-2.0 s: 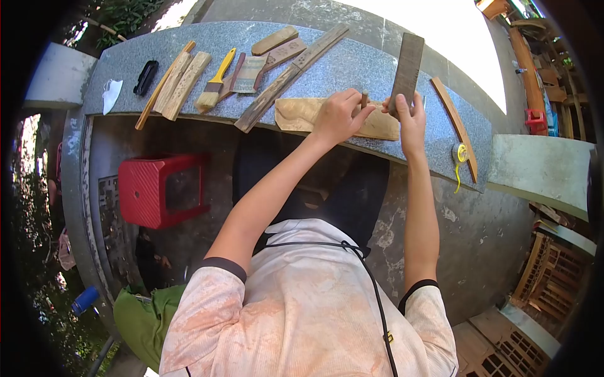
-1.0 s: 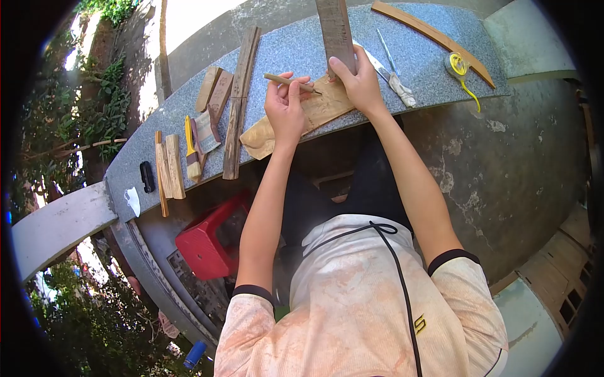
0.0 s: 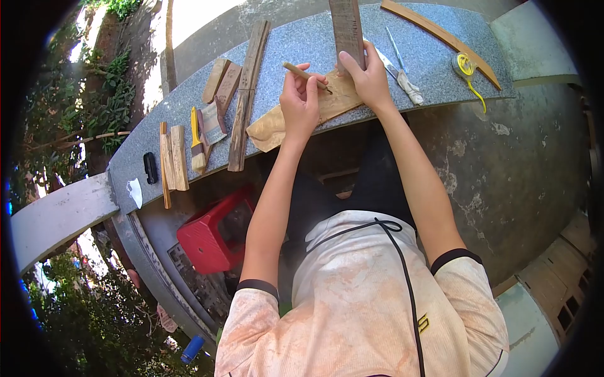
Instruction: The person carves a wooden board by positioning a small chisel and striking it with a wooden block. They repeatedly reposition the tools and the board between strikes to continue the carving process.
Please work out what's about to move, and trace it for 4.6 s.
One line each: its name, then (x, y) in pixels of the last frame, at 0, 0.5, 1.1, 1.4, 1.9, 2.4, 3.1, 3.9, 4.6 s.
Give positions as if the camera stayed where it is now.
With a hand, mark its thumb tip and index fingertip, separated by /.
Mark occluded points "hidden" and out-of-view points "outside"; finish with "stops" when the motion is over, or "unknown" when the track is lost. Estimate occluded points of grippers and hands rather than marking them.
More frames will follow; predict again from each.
dark wooden block (mallet): (347, 33) (347, 33) (348, 34) (347, 32) (347, 30) (390, 11) (383, 80) (437, 89) (402, 80)
small chisel: (308, 77) (310, 78) (326, 82) (330, 82) (320, 86) (334, 77) (339, 74) (350, 73) (344, 72)
left hand: (315, 77)/(309, 66) (320, 84)/(317, 72) (331, 90)/(331, 84) (331, 90)/(332, 84) (326, 93)/(328, 87) (334, 88)/(332, 82) (338, 85)/(339, 78) (343, 85)/(346, 79) (344, 84)/(347, 79)
right hand: (340, 54)/(347, 46) (340, 54)/(347, 45) (340, 53)/(347, 45) (340, 54)/(347, 45) (340, 54)/(346, 46) (377, 36)/(383, 27) (387, 119)/(394, 97) (415, 124)/(422, 107) (400, 121)/(407, 105)

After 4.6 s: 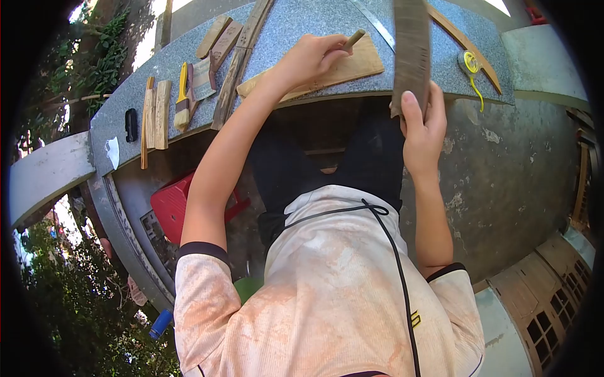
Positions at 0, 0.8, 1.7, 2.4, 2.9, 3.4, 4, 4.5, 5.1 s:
dark wooden block (mallet): (412, 55) (405, 51) (399, 18) (359, 14) (360, 13) (359, 13) (415, 9) (335, 33) (333, 24)
small chisel: (350, 41) (351, 42) (348, 42) (299, 38) (298, 45) (307, 42) (317, 40) (316, 47) (318, 42)
left hand: (348, 53)/(352, 49) (345, 53)/(349, 48) (344, 53)/(349, 46) (305, 33)/(309, 40) (308, 41)/(302, 41) (323, 44)/(316, 44) (328, 47)/(322, 47) stops
right hand: (404, 92)/(412, 81) (398, 92)/(407, 80) (396, 32)/(381, 30) (349, 33)/(357, 30) (349, 33)/(358, 30) (348, 33)/(357, 31) (377, 35)/(402, 12) (352, 73)/(365, 39) (347, 62)/(364, 36)

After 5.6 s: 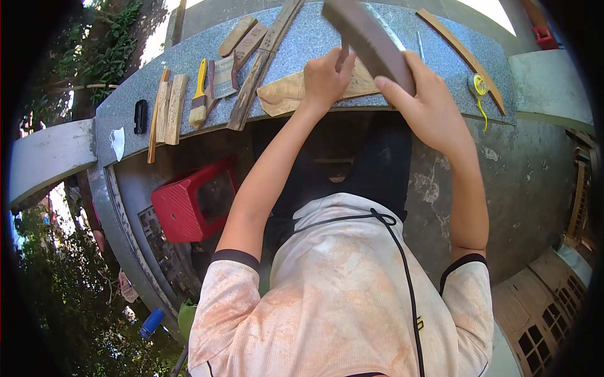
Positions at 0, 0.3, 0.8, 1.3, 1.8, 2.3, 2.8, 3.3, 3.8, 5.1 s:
dark wooden block (mallet): (370, 41) (370, 49) (377, 41) (385, 21) (380, 17) (381, 16) (388, 27) (381, 28) (381, 23) (377, 25)
small chisel: (343, 55) (341, 58) (343, 52) (343, 52) (344, 52) (344, 50) (342, 48) (344, 54) (323, 47) (331, 60)
left hand: (356, 54)/(345, 60) (356, 53)/(343, 61) (355, 55)/(343, 64) (355, 55)/(344, 62) (354, 55)/(344, 63) (356, 57)/(344, 62) (352, 52)/(343, 52) (352, 56)/(347, 56) (327, 41)/(325, 39) (340, 68)/(344, 55)
right hand: (380, 77)/(396, 51) (381, 89)/(396, 65) (377, 81)/(390, 57) (378, 75)/(396, 57) (380, 70)/(400, 52) (405, 51)/(388, 39) (367, 43)/(373, 39) (362, 47)/(374, 40) stops

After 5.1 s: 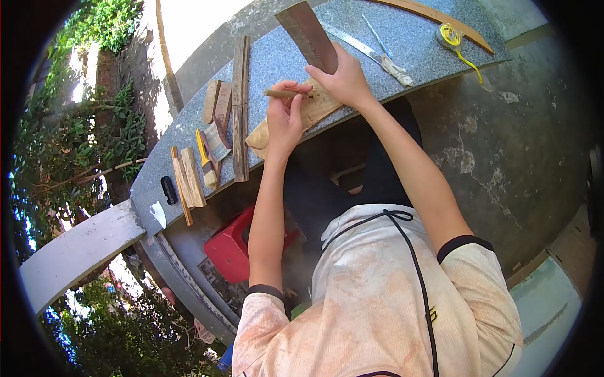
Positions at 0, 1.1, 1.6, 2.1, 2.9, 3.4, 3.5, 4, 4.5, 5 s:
dark wooden block (mallet): (310, 38) (308, 38) (309, 37) (309, 38) (309, 39) (309, 39) (309, 38) (312, 36) (321, 21) (322, 90)
small chisel: (287, 93) (289, 96) (289, 96) (285, 95) (282, 94) (292, 85) (292, 85) (301, 85) (304, 84) (308, 84)
left hand: (299, 96)/(295, 83) (301, 96)/(296, 86) (301, 97)/(297, 88) (297, 95)/(291, 87) (293, 93)/(287, 86) (304, 91)/(304, 83) (304, 90)/(304, 83) (308, 93)/(310, 87) (308, 91)/(311, 86) (312, 90)/(311, 84)
right hand: (307, 69)/(317, 51) (307, 69)/(317, 51) (307, 70)/(317, 51) (307, 70)/(316, 53) (307, 70)/(317, 52) (306, 70)/(317, 52) (307, 70)/(317, 52) (308, 67)/(317, 52) (314, 48)/(322, 40) (345, 123)/(351, 88)

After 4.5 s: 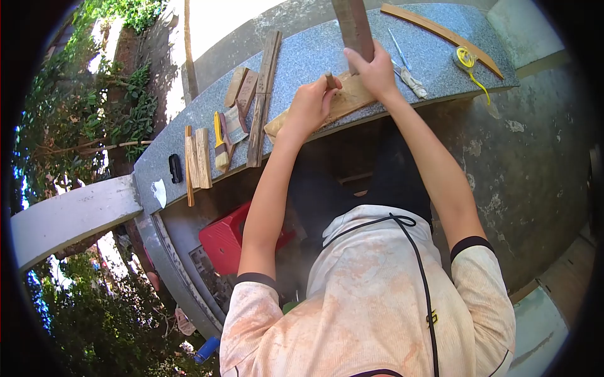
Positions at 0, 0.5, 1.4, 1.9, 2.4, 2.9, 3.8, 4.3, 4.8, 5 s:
dark wooden block (mallet): (354, 27) (352, 84) (399, 78) (401, 82) (371, 100) (414, 100) (410, 94) (401, 95) (380, 83) (372, 93)
small chisel: (330, 81) (334, 82) (340, 83) (339, 82) (342, 82) (343, 85) stops
left hand: (333, 88)/(336, 84) (337, 88)/(336, 83) (338, 91)/(340, 86) (340, 89)/(342, 84) (342, 91)/(343, 84) (342, 93)/(341, 87) (340, 114)/(312, 83) (339, 110)/(309, 80) unknown
right hand: (345, 51)/(352, 45) (368, 116)/(377, 87) (381, 115)/(386, 95) (384, 116)/(391, 94) (368, 132)/(373, 117) (377, 134)/(387, 109) (377, 126)/(387, 103) (372, 131)/(385, 104) (365, 127)/(377, 98) (366, 129)/(374, 115)

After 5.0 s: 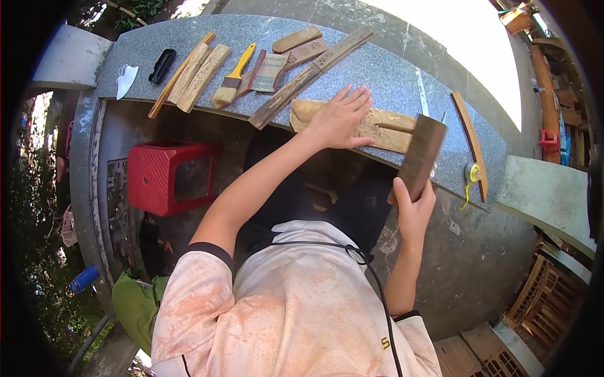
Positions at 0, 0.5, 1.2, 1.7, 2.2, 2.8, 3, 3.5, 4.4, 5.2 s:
dark wooden block (mallet): (420, 158) (438, 107) (425, 104) (422, 103) (421, 102) (421, 102) (420, 102) (420, 102) (481, 140) (423, 131)
small chisel: (392, 127) (392, 127) (382, 118) (380, 104) (378, 104) (365, 104) (363, 105) (365, 109) (380, 106) (376, 111)
left hand: (372, 139)/(369, 96) (365, 130)/(373, 103) (390, 123)/(387, 119) (387, 104)/(383, 103) (387, 106)/(380, 105) (379, 101)/(371, 106) (378, 101)/(368, 107) (380, 107)/(368, 112) (389, 110)/(379, 113) (392, 113)/(380, 113)
right hand: (397, 180)/(404, 172) (416, 112)/(420, 113) (407, 115)/(423, 111) (405, 114)/(423, 111) (404, 115)/(424, 111) (404, 115)/(424, 110) (403, 115)/(423, 110) (403, 115)/(423, 110) (455, 145)/(469, 132) (412, 160)/(428, 136)

